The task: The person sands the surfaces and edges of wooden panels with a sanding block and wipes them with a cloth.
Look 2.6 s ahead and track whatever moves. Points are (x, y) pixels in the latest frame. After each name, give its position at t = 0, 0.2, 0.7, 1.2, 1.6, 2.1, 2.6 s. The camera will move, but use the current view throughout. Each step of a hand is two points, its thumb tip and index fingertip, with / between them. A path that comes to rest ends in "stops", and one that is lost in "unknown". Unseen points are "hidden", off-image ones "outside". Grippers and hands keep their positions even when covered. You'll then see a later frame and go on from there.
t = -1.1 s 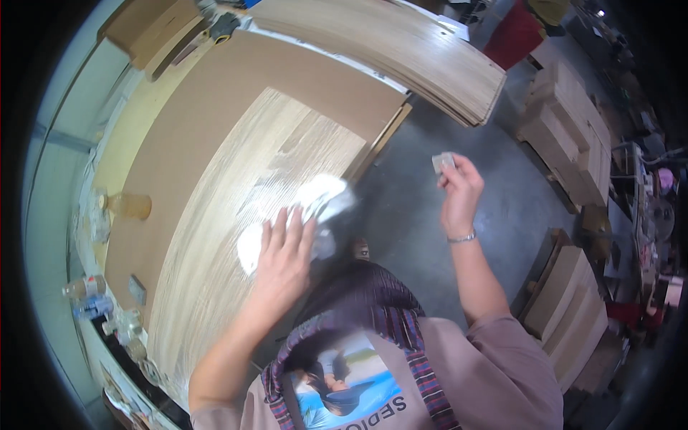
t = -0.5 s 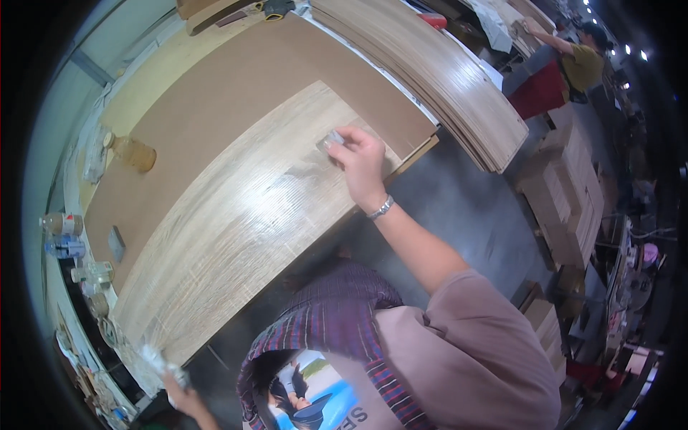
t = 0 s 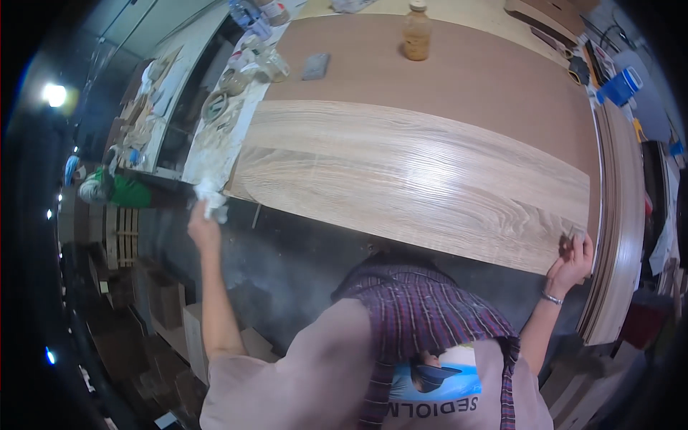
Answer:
white cloth: (212, 199) (306, 164) (509, 198) (554, 264) (464, 240) (295, 200) (236, 162)
small grey sanding block: (577, 234) (579, 233) (583, 240) (594, 319) (508, 263) hidden hidden
light wood-grain panel: (419, 181) (419, 181) (419, 181) (419, 181) (419, 181) (420, 170) (435, 174)
left hand: (209, 210)/(206, 198) (304, 197)/(295, 173) (485, 219)/(510, 204) (538, 282)/(548, 279) (472, 269)/(510, 251) (286, 192)/(278, 172) (228, 150)/(222, 142)
right hand: (579, 234)/(581, 229) (582, 237)/(583, 230) (585, 240)/(586, 236) (594, 321)/(600, 317) (503, 265)/(520, 258) (394, 231)/(397, 211) (468, 255)/(469, 197)

